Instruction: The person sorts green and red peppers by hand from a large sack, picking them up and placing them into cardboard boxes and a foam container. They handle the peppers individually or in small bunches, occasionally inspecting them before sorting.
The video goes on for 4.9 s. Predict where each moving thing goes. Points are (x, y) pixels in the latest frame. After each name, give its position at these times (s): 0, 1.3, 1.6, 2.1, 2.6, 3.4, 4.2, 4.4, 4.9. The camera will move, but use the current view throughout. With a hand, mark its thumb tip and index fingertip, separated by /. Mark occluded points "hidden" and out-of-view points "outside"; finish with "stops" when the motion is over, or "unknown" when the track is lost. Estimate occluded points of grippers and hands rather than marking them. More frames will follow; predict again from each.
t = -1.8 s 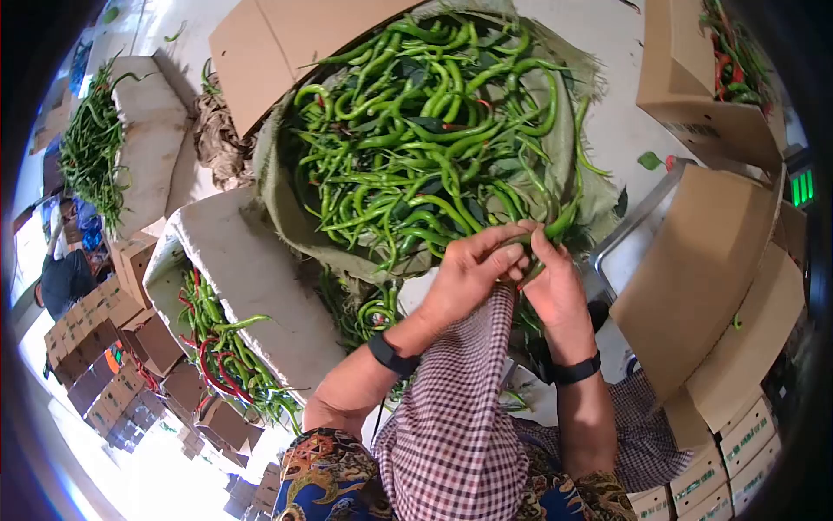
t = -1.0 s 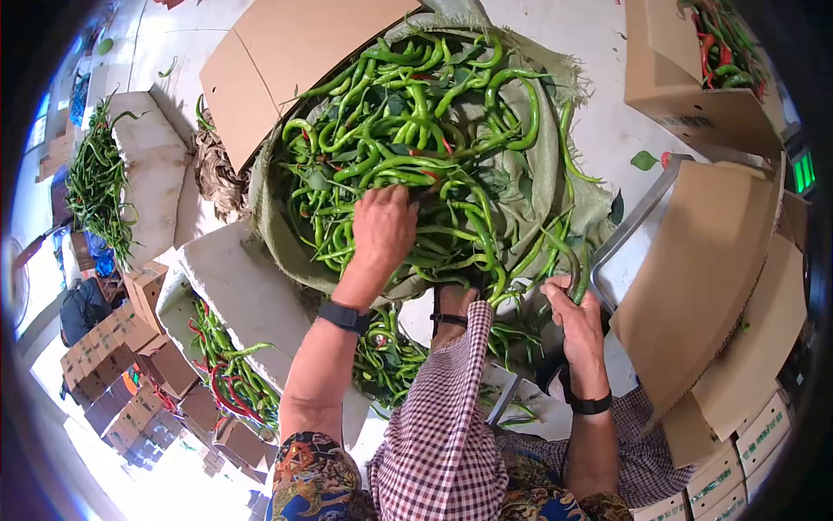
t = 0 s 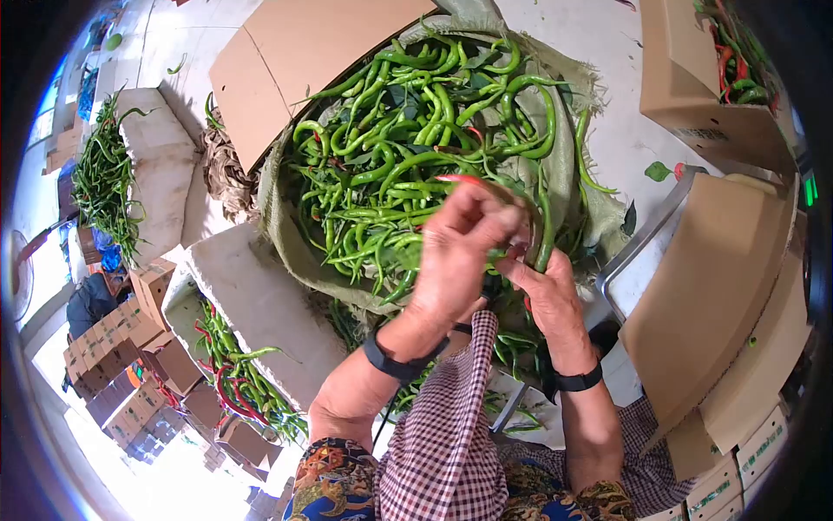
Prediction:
bunch of green and red peppers: (539, 234) (663, 236) (623, 233) (611, 295) (615, 308) (741, 332) hidden hidden hidden
long green pepper with orange tip: hidden (448, 203) (437, 216) (514, 341) (589, 306) hidden hidden hidden hidden
left hand: (512, 213)/(511, 204) (376, 259)/(400, 240) (329, 292)/(351, 268) (385, 337)/(414, 323) (501, 370)/(522, 342) (352, 250)/(360, 273) (401, 394)/(405, 391) (394, 397)/(394, 385) (420, 273)/(433, 237)
right hand: (504, 264)/(503, 247) (636, 228)/(630, 218) (618, 233)/(610, 224) (563, 318)/(552, 282) (674, 284)/(647, 299) (784, 322)/(769, 325) unknown

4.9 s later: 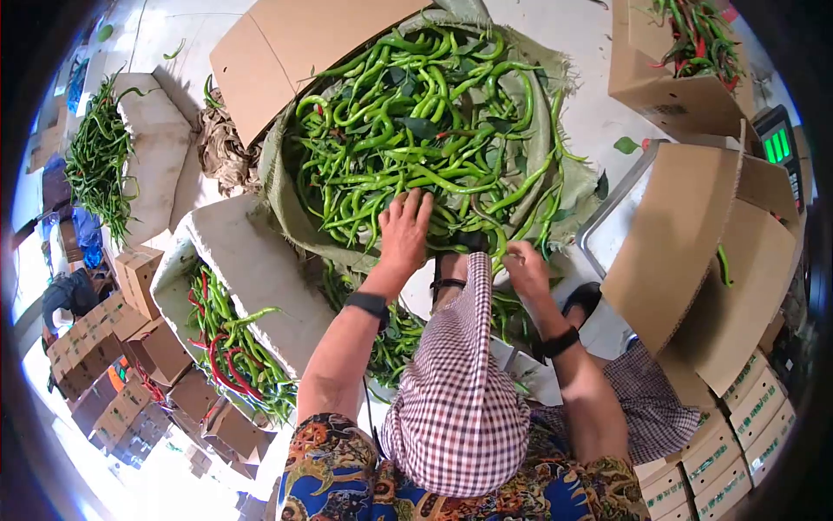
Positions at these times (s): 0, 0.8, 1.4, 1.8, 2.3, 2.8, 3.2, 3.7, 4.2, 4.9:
bunch of thick green peppers: hidden (448, 208) (424, 187) (377, 177) (324, 175) (284, 187) (272, 500) (470, 511) (548, 468) (496, 420)
bunch of slender green peppers: hidden (526, 233) (508, 200) (502, 185) (520, 153) (597, 194) (699, 370) (677, 438) (626, 466) (669, 440)
left hand: (415, 230)/(429, 194) (426, 224)/(439, 197) (424, 204)/(419, 176) (384, 200)/(382, 181) (341, 183)/(339, 170) (299, 204)/(317, 159) outside/(331, 448) outside/(505, 475) (574, 477)/(589, 438) (529, 420)/(541, 381)
right hand: (503, 259)/(509, 244) (533, 242)/(531, 245) (530, 198)/(520, 180) (520, 184)/(517, 171) (546, 165)/(541, 150) (622, 196)/(582, 174) (694, 402)/(673, 337) (652, 467)/(664, 424) (610, 484)/(601, 455) (666, 448)/(657, 415)

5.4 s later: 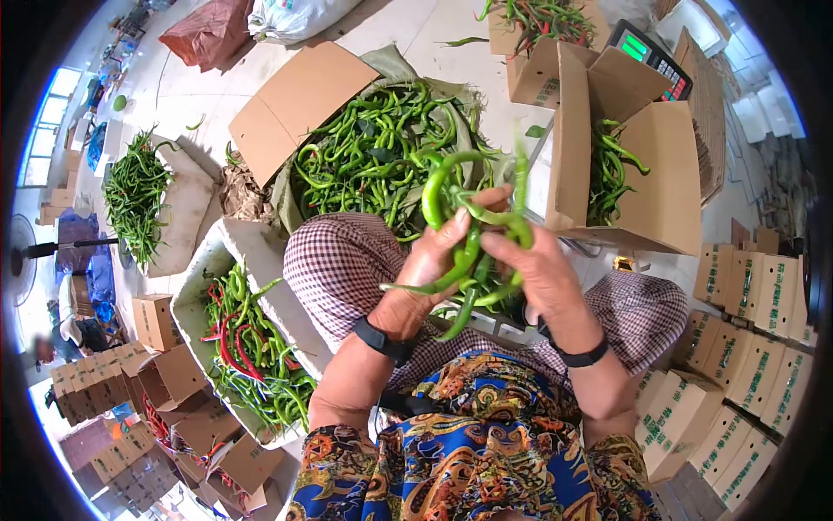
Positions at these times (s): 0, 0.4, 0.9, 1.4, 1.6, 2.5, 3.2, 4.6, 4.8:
bunch of slender green peppers: (510, 232) (501, 221) (520, 226) (520, 227) (532, 213) (649, 185) hidden hidden hidden
large curved green pepper: hidden (456, 203) (503, 192) (407, 143) (440, 161) hidden hidden hidden hidden
left hand: (461, 210)/(500, 191) (474, 211)/(492, 193) (484, 220)/(482, 203) (379, 197)/(404, 175) (432, 198)/(436, 181) (262, 238)/(267, 213) (363, 259)/(364, 256) (371, 199)/(370, 198) (396, 218)/(385, 208)
right hand: (491, 236)/(482, 222) (479, 231)/(473, 197) (519, 212)/(513, 185) (512, 220)/(505, 208) (533, 206)/(520, 194) (663, 171)/(645, 139) (539, 200)/(533, 187) (401, 208)/(408, 211) (422, 183)/(422, 180)

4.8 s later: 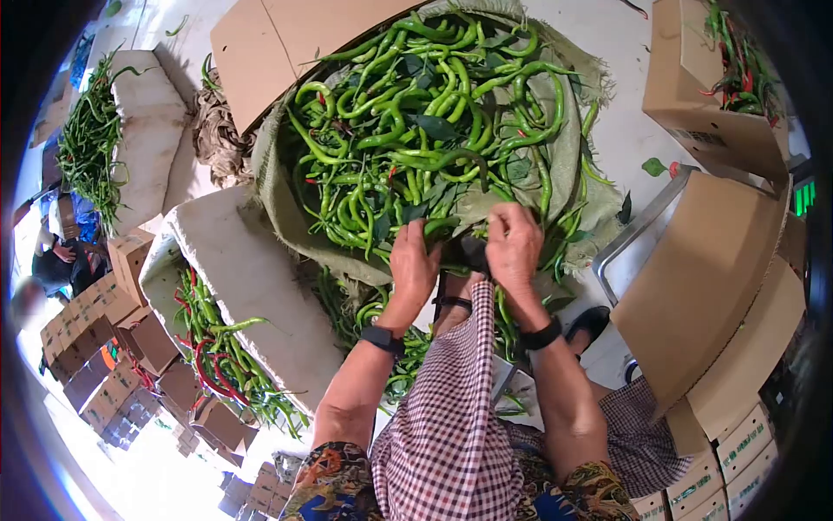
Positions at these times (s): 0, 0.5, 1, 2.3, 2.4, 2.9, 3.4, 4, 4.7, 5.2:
bunch of long green peppers: hidden (503, 181) (512, 229) (473, 212) (495, 213) (520, 215) (618, 247) (525, 248) (564, 245) (574, 252)
left hand: (438, 243)/(425, 224) (398, 245)/(401, 235) (482, 218)/(493, 206) (473, 210)/(479, 187) (503, 224)/(507, 191) (501, 221)/(508, 205) (492, 264)/(485, 242) (473, 243)/(465, 247) (428, 182)/(429, 166) (474, 209)/(484, 205)
right hand: (495, 218)/(498, 213) (497, 188)/(510, 176) (524, 243)/(509, 232) (557, 244)/(567, 219) (497, 258)/(525, 211) (523, 214)/(519, 198) (610, 239)/(610, 240) (515, 273)/(515, 255) (581, 243)/(569, 241) (579, 253)/(572, 244)

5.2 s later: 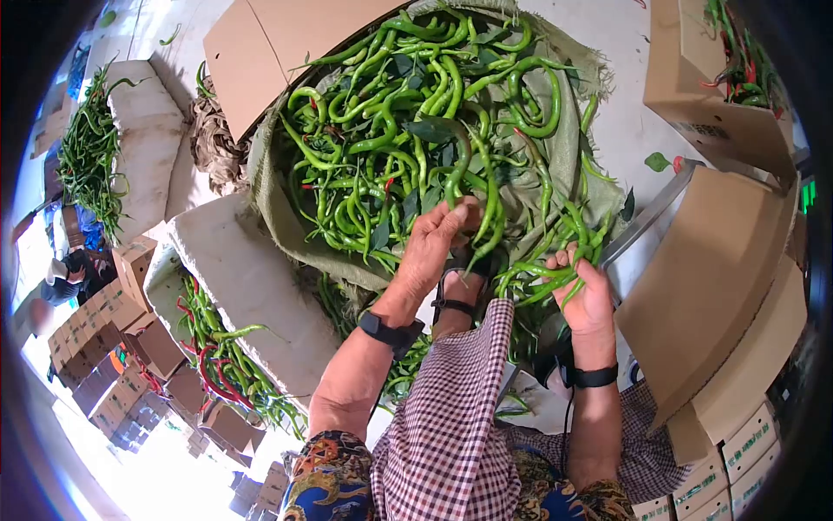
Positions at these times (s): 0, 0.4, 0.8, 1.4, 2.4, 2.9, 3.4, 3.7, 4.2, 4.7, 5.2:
bunch of long green peppers: (573, 254) (605, 262) (589, 260) (590, 245) (687, 469) hidden (742, 339) (731, 305) hidden hidden hidden
left hand: (468, 213)/(479, 208) (498, 273)/(494, 248) (494, 227)/(487, 218) (448, 192)/(448, 178) (331, 401)/(335, 374) (354, 420)/(364, 395) (356, 378)/(364, 355) (346, 357)/(359, 340) (370, 313)/(371, 298) (356, 234)/(326, 219) (408, 197)/(389, 170)
right hand: (578, 256)/(571, 246) (604, 254)/(602, 247) (582, 257)/(581, 250) (596, 254)/(576, 241) (710, 488)/(717, 450) unknown

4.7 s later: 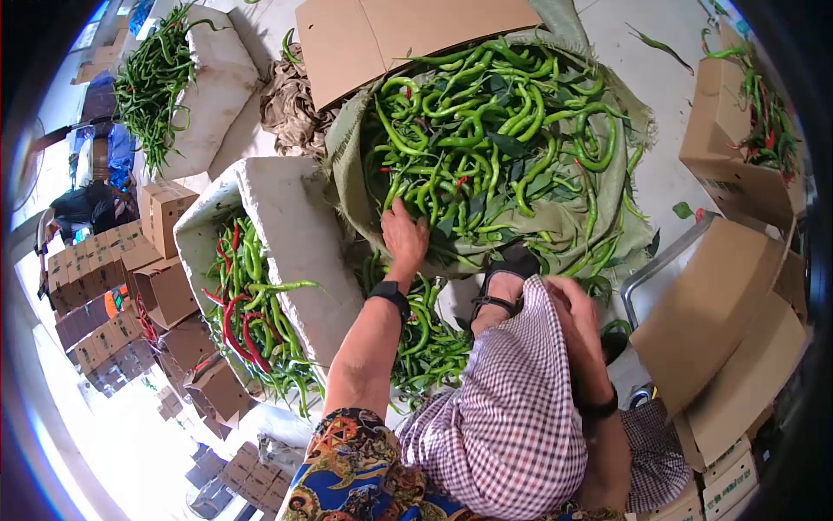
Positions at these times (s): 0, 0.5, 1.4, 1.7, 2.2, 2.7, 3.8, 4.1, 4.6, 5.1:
bunch of curly green peppers: hidden hidden (537, 241) (610, 261) (600, 255) (632, 271) (621, 246) (628, 254) (636, 254) (657, 284)
green pepper with red tip: hidden hidden (611, 175) (611, 175) (611, 175) (631, 184) (654, 194) (659, 191) hidden hidden
left hand: (419, 221)/(395, 200) (484, 194)/(469, 168) (546, 244)/(545, 244) (548, 228)/(541, 210) (555, 235)/(546, 227) (579, 244)/(575, 252) (572, 216)/(565, 198) (542, 203)/(529, 200) (573, 191)/(563, 167) (560, 125)/(552, 116)
right hand: (547, 297)/(548, 279) (509, 187)/(515, 173) (538, 275)/(540, 258) (590, 261)/(585, 256) (582, 242)/(573, 237) (626, 253)/(621, 246) (615, 229)/(607, 230) (619, 249)/(618, 249) (629, 253)/(631, 251) (643, 284)/(642, 287)

